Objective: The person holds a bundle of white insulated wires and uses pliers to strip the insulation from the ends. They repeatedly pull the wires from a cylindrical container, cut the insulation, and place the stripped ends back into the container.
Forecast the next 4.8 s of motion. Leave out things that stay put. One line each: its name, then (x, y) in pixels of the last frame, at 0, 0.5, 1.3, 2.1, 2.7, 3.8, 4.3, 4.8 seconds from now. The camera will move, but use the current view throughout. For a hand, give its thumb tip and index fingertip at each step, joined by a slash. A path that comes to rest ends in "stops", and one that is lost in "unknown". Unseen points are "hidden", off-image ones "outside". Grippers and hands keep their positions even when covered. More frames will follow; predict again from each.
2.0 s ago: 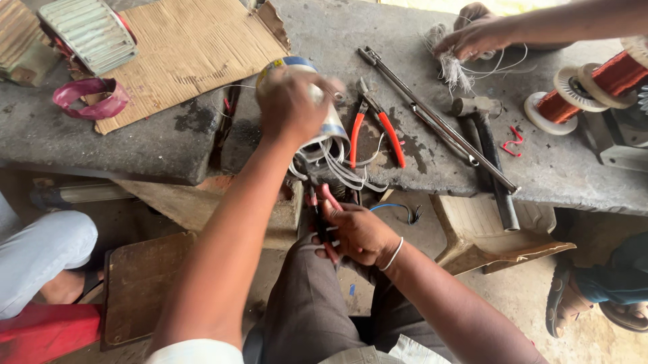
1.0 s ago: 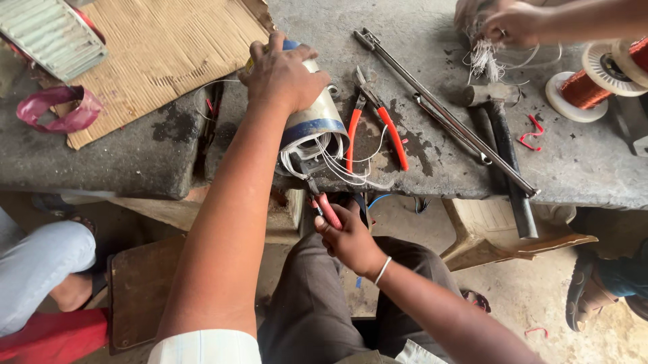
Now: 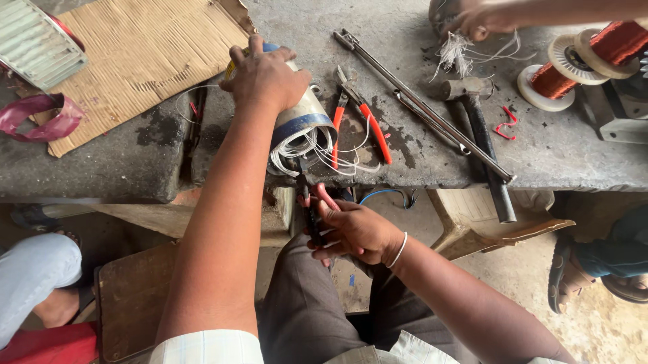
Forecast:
cylindrical metal motor housing with blue rims and white wires: (292, 106) (290, 107) (287, 108) (282, 98) (282, 110) (277, 94) stops
pliers with faded red and black handles: (312, 196) (307, 200) (430, 150) (433, 139) stops
cutting pliers with bright orange-red handles: (353, 109) (353, 109) (353, 109) (436, 104) (387, 267) (364, 267) (344, 224) (330, 210)
left hand: (303, 77)/(287, 52) (306, 78)/(292, 53) (314, 72)/(293, 62) (286, 147)/(308, 106) (318, 100)/(310, 85) (293, 150)/(290, 101) (278, 134)/(298, 93) (290, 135)/(306, 97)
right hand: (323, 204)/(307, 204) (301, 222)/(308, 198) (427, 178)/(443, 147) (439, 127)/(451, 116) (387, 266)/(366, 258) (358, 269)/(349, 261) (339, 234)/(332, 223) (323, 215)/(318, 209)

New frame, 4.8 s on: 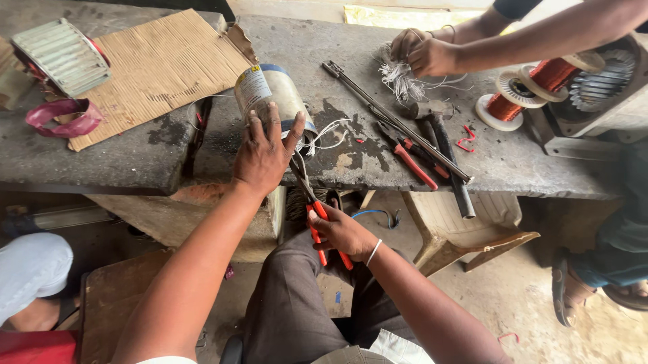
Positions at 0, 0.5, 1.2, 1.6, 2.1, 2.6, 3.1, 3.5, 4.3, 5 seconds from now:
cutting pliers with bright orange-red handles: (315, 209) (307, 193) (307, 216) (341, 287) (335, 283) (338, 280) (337, 279) (330, 279) (318, 204) (311, 199)
left hand: (282, 144)/(297, 110) (281, 148)/(285, 121) (290, 163)/(275, 134) (272, 173)/(283, 140) (267, 186)/(265, 162) (263, 164)/(289, 147) (282, 145)/(307, 132) (286, 148)/(308, 118) (279, 159)/(297, 115) (278, 148)/(292, 112)
right hand: (309, 216)/(305, 213) (299, 195)/(299, 195) (295, 225)/(303, 224) (328, 292)/(329, 290) (320, 289)/(323, 294) (324, 284)/(323, 287) (328, 278)/(320, 286) (322, 284)/(313, 286) (309, 217)/(311, 197) (302, 212)/(321, 186)

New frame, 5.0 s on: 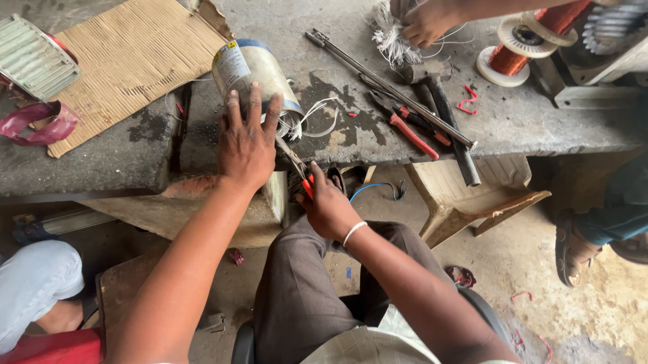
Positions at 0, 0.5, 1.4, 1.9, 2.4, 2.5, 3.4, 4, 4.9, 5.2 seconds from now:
cylindrical metal motor housing with blue rims and white wires: (256, 87) (261, 95) (265, 99) (265, 99) (265, 99) (265, 99) (265, 99) (262, 97) stops
cutting pliers with bright orange-red handles: (307, 182) (313, 187) (313, 180) (319, 181) (328, 177) (330, 176) (331, 177) (331, 173) (329, 177) (323, 179)
left hand: (266, 131)/(276, 91) (271, 128)/(297, 106) (310, 207)/(292, 179) (345, 205)/(336, 188) (339, 193)/(338, 177) (337, 194)/(345, 176) (329, 190)/(323, 185) (311, 68)/(290, 61) (302, 72)/(285, 74) (305, 72)/(284, 65)
right hand: (300, 195)/(318, 166) (308, 190)/(314, 176) (306, 185)/(319, 171) (314, 205)/(322, 177) (327, 206)/(331, 201) (330, 203)/(333, 187) (331, 201)/(331, 174) (333, 194)/(329, 174) (327, 197)/(332, 182) (323, 194)/(323, 196)

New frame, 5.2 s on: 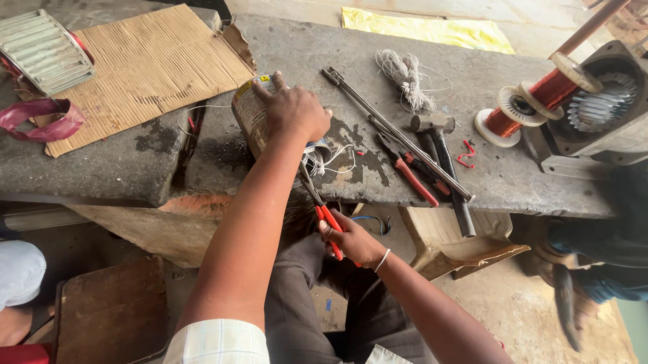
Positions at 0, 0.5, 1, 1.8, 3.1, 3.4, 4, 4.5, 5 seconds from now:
cylindrical metal motor housing with blue rims and white wires: (273, 123) (272, 124) (272, 123) (272, 136) (253, 135) (255, 134) (244, 138) stops
cutting pliers with bright orange-red handles: (322, 210) (320, 216) (315, 212) (398, 155) (379, 141) stops
left hand: (320, 107)/(300, 97) (326, 108)/(299, 100) (327, 106)/(301, 97) (301, 112)/(292, 107) (282, 181)/(271, 180) (265, 198)/(258, 194) (276, 204)/(210, 189) (247, 188)/(201, 184) (251, 186)/(200, 176)
right hand: (321, 225)/(320, 227) (315, 234)/(317, 219) (312, 227)/(310, 222) (365, 140)/(382, 101) (213, 131)/(221, 105) (215, 144)/(217, 106) (209, 144)/(209, 111) (202, 146)/(200, 117) (206, 143)/(206, 116)

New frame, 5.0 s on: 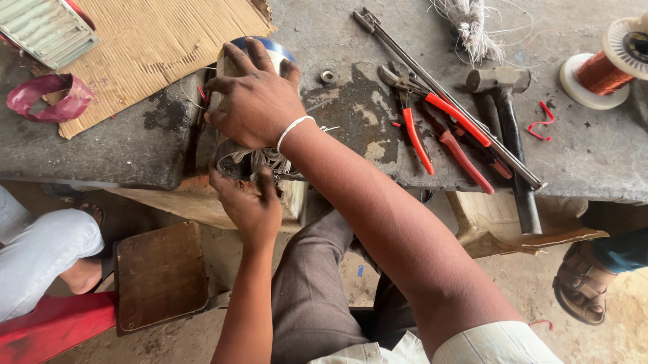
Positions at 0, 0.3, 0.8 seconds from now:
left hand: (266, 167)/(212, 155) (268, 162)/(203, 151) (254, 168)/(190, 149)
right hand: (213, 119)/(211, 86) (199, 120)/(202, 88) (201, 113)/(208, 81)

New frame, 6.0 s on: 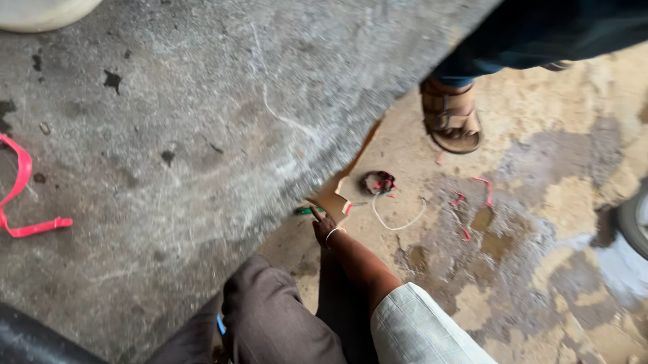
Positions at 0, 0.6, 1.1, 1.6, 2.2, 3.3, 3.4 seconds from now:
green-handled screwdriver: (312, 210) (319, 211) (321, 213) (354, 212) outside outside outside
right hand: (306, 223)/(306, 218) (307, 229)/(315, 217) (314, 222)/(315, 211) (344, 225)/(345, 194) unknown

